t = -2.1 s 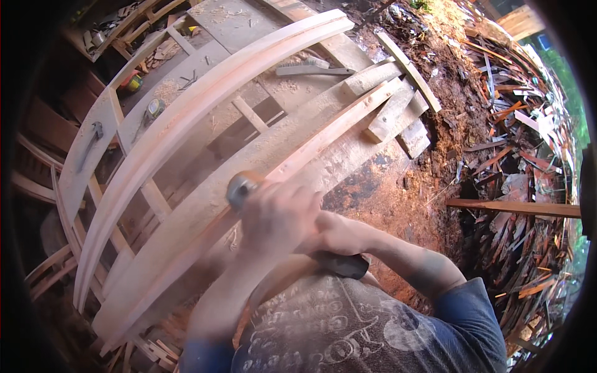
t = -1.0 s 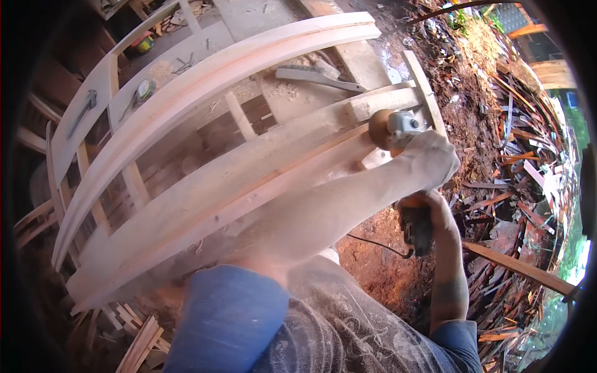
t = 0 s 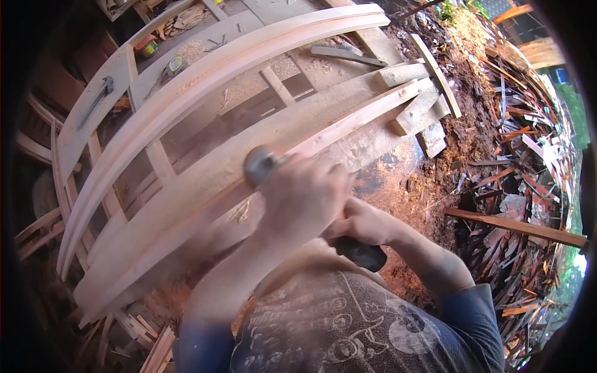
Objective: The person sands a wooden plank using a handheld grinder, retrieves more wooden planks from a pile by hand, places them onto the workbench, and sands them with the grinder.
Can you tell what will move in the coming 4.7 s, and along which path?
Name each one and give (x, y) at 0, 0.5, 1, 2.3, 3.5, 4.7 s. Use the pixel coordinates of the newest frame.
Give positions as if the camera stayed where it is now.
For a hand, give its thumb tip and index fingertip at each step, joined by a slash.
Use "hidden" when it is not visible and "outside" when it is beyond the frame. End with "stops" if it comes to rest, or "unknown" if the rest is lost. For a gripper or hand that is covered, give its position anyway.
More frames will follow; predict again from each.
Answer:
orange angle grinder: (312, 213) (441, 130) (455, 128) (448, 134) (251, 256) (293, 235)
left hand: (346, 179)/(333, 185) (459, 110)/(453, 111) (472, 112)/(468, 113) (464, 118)/(458, 117) (269, 235)/(265, 228) (323, 210)/(315, 213)
right hand: (322, 231)/(317, 221) (444, 127)/(436, 135) (459, 121)/(450, 128) (451, 133)/(441, 141) (256, 279)/(255, 271) (290, 245)/(292, 244)

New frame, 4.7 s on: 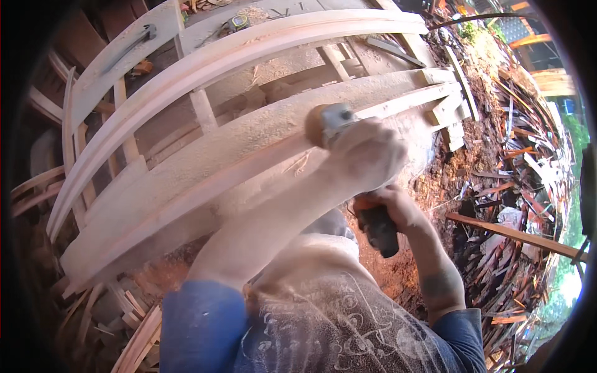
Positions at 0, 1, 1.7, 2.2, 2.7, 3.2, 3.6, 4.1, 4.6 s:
orange angle grinder: (362, 182) (398, 161) (470, 124) (467, 124) (385, 160) (224, 242) (170, 267) (180, 265) (386, 207)
left hand: (391, 159)/(382, 163) (430, 139)/(422, 138) (484, 112)/(479, 112) (483, 112)/(476, 114) (406, 143)/(402, 145) (229, 216)/(229, 209) (162, 235)/(161, 236) (180, 235)/(174, 240) (361, 297)/(372, 253)
right hand: (363, 188)/(358, 192) (401, 170)/(397, 175) (473, 120)/(464, 127) (470, 122)/(462, 132) (393, 175)/(384, 180) (227, 254)/(236, 252) (163, 274)/(172, 270) (189, 276)/(195, 266) (383, 216)/(368, 204)

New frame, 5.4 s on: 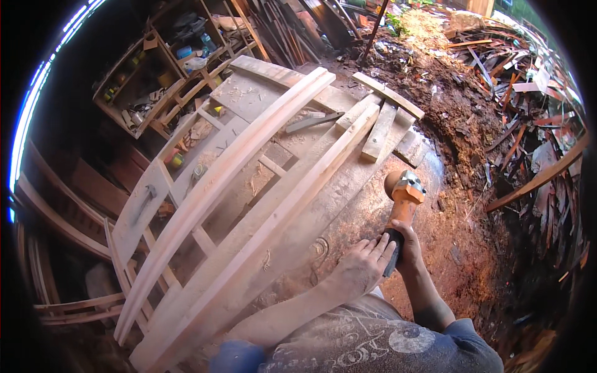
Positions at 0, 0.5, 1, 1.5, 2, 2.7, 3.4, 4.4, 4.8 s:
orange angle grinder: (401, 214) (411, 222) (358, 274) (338, 316) (328, 312) (326, 325) (338, 324) (261, 319) (168, 292)
long pale wooden plank: (275, 224) (283, 217) (267, 240) (262, 267) (236, 274) (236, 280) (224, 260) (197, 226) (197, 226)
left hand: (382, 274)/(390, 240) (258, 294)/(242, 276) (210, 324)/(205, 310) (193, 340)/(191, 329) (177, 346)/(175, 336) (188, 349)/(169, 330) (181, 336)/(163, 311) (203, 302)/(206, 286) (184, 312)/(184, 295)
right hand: (396, 220)/(388, 222) (410, 220)/(398, 225) (361, 265)/(355, 265) (349, 309)/(341, 299) (337, 305)/(336, 294) (337, 318)/(335, 308) (347, 318)/(342, 308) (265, 320)/(262, 306) (183, 318)/(188, 292)

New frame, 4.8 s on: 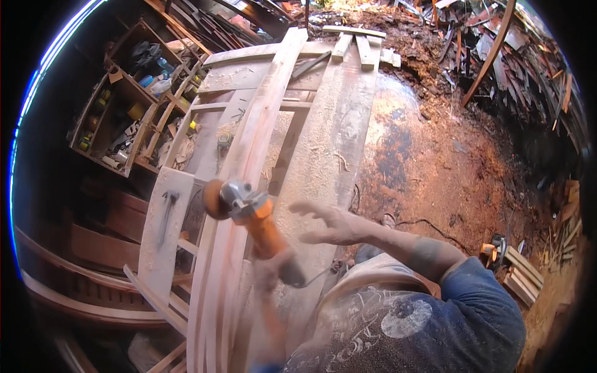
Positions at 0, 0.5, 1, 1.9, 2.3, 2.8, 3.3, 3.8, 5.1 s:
orange angle grinder: (261, 231) (269, 258) (260, 243) stops
pair of narrow wooden planks: hidden hidden (526, 269) (526, 269) (526, 269) (526, 269) (526, 269) (526, 269) (520, 297)
left hand: (289, 250)/(277, 235) (284, 273)/(259, 263) (309, 251)/(293, 235) (408, 293)/(413, 274) (418, 292)/(412, 285) (489, 296)/(486, 291) (514, 270)/(508, 271) (511, 249)/(508, 252) (515, 305)/(512, 300)
right hand: (303, 238)/(292, 206) (398, 239)/(400, 223) (444, 286)/(443, 287) (426, 348)/(420, 349) (445, 350)/(440, 352) (459, 368)/(456, 369) (501, 351)/(497, 351) (499, 362)/(494, 367) (529, 297)/(521, 298)

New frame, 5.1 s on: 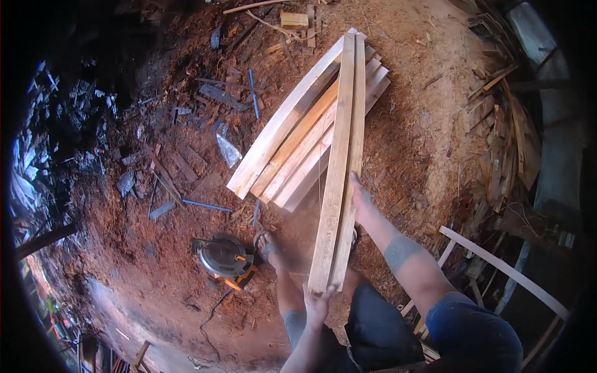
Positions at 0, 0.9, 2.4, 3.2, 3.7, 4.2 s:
wooden plank with dark patch: (289, 114) (289, 114) (425, 229) (434, 275) outside outside
pair of narrow wooden planks: (342, 163) (343, 200) stops
left hand: (333, 286)/(320, 278) (279, 226)/(278, 226) (408, 346)/(416, 350) outside outside outside
right hand: (351, 173)/(344, 181) (368, 301)/(373, 290) (408, 288)/(400, 270) (502, 335)/(510, 309) unknown

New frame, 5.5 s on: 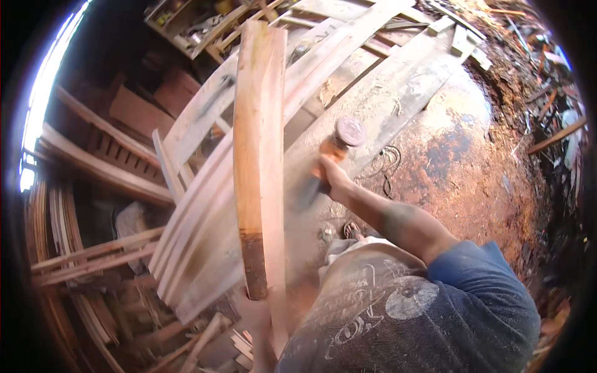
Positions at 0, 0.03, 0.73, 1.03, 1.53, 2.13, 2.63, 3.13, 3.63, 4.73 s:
orange angle grinder: (328, 160) (336, 161) (495, 238) (501, 229) (505, 176) (501, 124) (480, 52) (476, 64) (498, 76) (452, 67)
wooden plank with dark patch: (261, 177) (262, 169) (381, 100) (402, 90) (427, 38) (427, 38) (427, 38) (427, 38) (404, 97) (412, 81)
left hand: (272, 288)/(257, 291) (270, 284)/(255, 286) (355, 129)/(336, 122) (398, 99)/(386, 83) (515, 61)/(509, 2) outside unknown
right hand: (319, 154)/(317, 159) (327, 154)/(322, 159) (505, 232)/(496, 230) (508, 225)/(498, 223) (509, 166)/(499, 171) (481, 129)/(477, 132) (485, 55)/(476, 56) (487, 65)/(468, 65) (509, 80)/(497, 79) (472, 66)/(448, 67)

